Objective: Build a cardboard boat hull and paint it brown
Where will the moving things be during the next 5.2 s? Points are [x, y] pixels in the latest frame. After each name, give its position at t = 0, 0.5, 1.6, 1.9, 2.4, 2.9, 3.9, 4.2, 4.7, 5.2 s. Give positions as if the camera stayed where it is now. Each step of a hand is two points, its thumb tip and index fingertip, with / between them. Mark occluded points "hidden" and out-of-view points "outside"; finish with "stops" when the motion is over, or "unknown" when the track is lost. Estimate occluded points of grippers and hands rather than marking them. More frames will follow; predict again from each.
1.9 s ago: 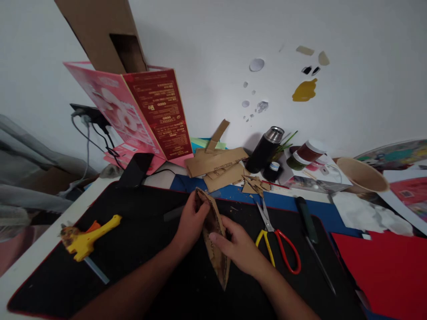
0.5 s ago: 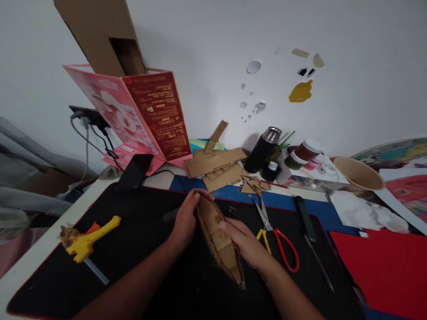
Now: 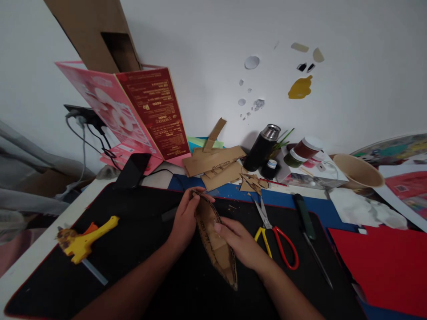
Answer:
brown cardboard boat hull: [216, 238] [212, 241] [211, 242] [215, 235] [211, 230] [229, 210] [223, 208] stops
left hand: [201, 192]/[204, 191] [201, 195]/[202, 197] [199, 190]/[205, 196] [210, 200]/[208, 191] [208, 200]/[210, 190] [220, 213]/[220, 199] [217, 212]/[217, 191] stops
right hand: [212, 223]/[205, 231] [208, 228]/[204, 239] [208, 228]/[208, 239] [214, 220]/[209, 230] [211, 220]/[211, 228] [231, 204]/[225, 207] [224, 210]/[221, 217] [224, 211]/[220, 216] [225, 208]/[219, 213] [228, 208]/[226, 216]

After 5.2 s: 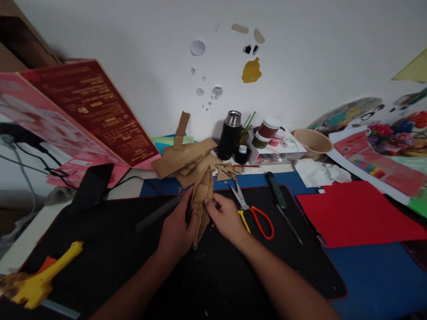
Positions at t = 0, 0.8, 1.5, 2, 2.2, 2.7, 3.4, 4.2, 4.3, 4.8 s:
brown cardboard boat hull: [201, 204] [201, 206] [203, 211] [201, 209] [202, 212] [205, 212] [207, 214] [208, 216] [208, 216] [211, 220]
left hand: [194, 209]/[192, 188] [196, 208]/[192, 190] [197, 212]/[195, 192] [196, 211]/[194, 192] [197, 211]/[195, 192] [198, 215]/[198, 194] [200, 216]/[200, 195] [203, 217]/[202, 196] [203, 216]/[202, 197] [205, 217]/[205, 193]
right hand: [204, 200]/[204, 209] [205, 200]/[205, 207] [209, 192]/[215, 201] [209, 191]/[209, 198] [210, 190]/[209, 194] [212, 190]/[219, 200] [216, 189]/[214, 190] [217, 189]/[217, 193] [217, 189]/[217, 192] [217, 185]/[215, 193]

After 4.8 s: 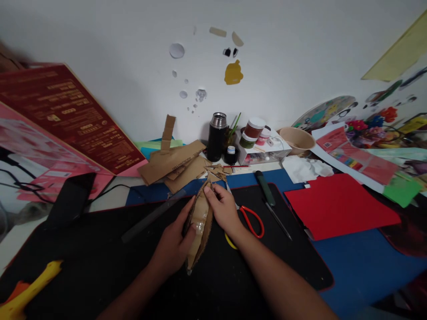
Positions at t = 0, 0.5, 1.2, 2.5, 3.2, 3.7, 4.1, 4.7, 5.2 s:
brown cardboard boat hull: [200, 224] [197, 222] [198, 222] [210, 215] [186, 200] [175, 204] [173, 208] stops
left hand: [195, 222]/[195, 196] [192, 219]/[191, 196] [194, 220]/[192, 196] [202, 245]/[209, 213] [165, 200]/[163, 200] [147, 197]/[152, 194] [143, 202]/[148, 197] stops
right hand: [205, 188]/[204, 196] [204, 189]/[199, 191] [206, 186]/[200, 195] [229, 177]/[214, 184] [211, 185]/[207, 184] [194, 202]/[195, 195] [193, 208]/[191, 200] [193, 207]/[190, 199] [193, 210]/[188, 202]

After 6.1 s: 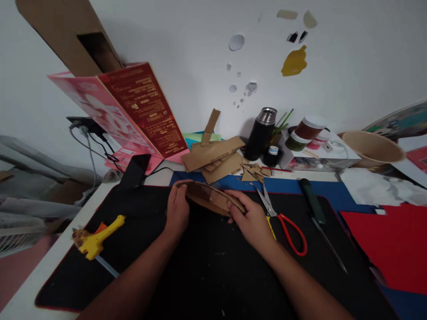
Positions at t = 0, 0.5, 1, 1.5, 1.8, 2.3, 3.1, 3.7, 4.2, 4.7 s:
brown cardboard boat hull: [210, 197] [209, 199] [210, 197] [211, 198] [210, 199] [211, 199] [210, 196] [207, 189] stops
right hand: [228, 204]/[223, 193] [228, 206]/[221, 194] [229, 202]/[223, 192] [230, 202]/[224, 193] [229, 202]/[223, 196] [229, 202]/[223, 196] [228, 201]/[223, 197] [244, 185]/[234, 187] [240, 188]/[237, 187] [240, 189]/[236, 185]

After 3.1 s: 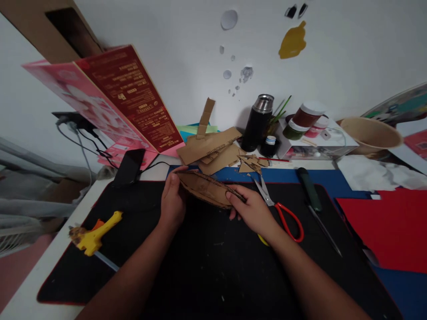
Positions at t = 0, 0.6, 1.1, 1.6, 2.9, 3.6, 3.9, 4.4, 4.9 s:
brown cardboard boat hull: [207, 189] [203, 182] [204, 181] [204, 185] [212, 186] [215, 220] [217, 212] stops
left hand: [176, 172]/[185, 168] [167, 169]/[175, 170] [171, 174]/[178, 173] [184, 176]/[189, 176] [191, 180]/[199, 178] [221, 206]/[226, 195] [222, 198]/[222, 185] stops
right hand: [226, 193]/[220, 189] [240, 176]/[231, 179] [236, 180]/[234, 179] [237, 181]/[233, 177] [244, 178]/[244, 180] [237, 183]/[235, 186] [233, 184]/[230, 184] [228, 190]/[227, 199] [227, 188]/[232, 197]

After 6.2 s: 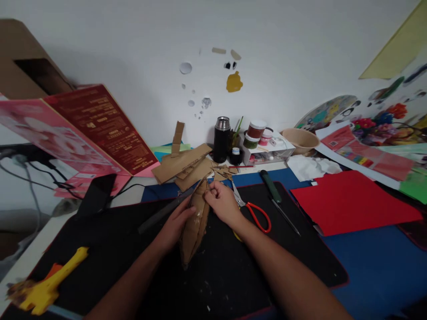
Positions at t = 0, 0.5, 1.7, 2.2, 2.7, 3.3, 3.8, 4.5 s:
brown cardboard boat hull: [194, 222] [192, 221] [196, 234] [197, 235] [200, 238] [195, 245] [190, 251] [198, 240]
left hand: [198, 206]/[195, 193] [197, 206]/[195, 192] [201, 216]/[200, 191] [201, 218]/[203, 192] [202, 217]/[208, 194] [204, 222]/[211, 213] [203, 226]/[214, 215] [200, 216]/[206, 191]
right hand: [205, 192]/[209, 195] [203, 190]/[207, 193] [200, 198]/[204, 202] [204, 195]/[206, 200] [203, 195]/[207, 201] [202, 193]/[203, 202] [202, 191]/[198, 204] [205, 190]/[203, 200]

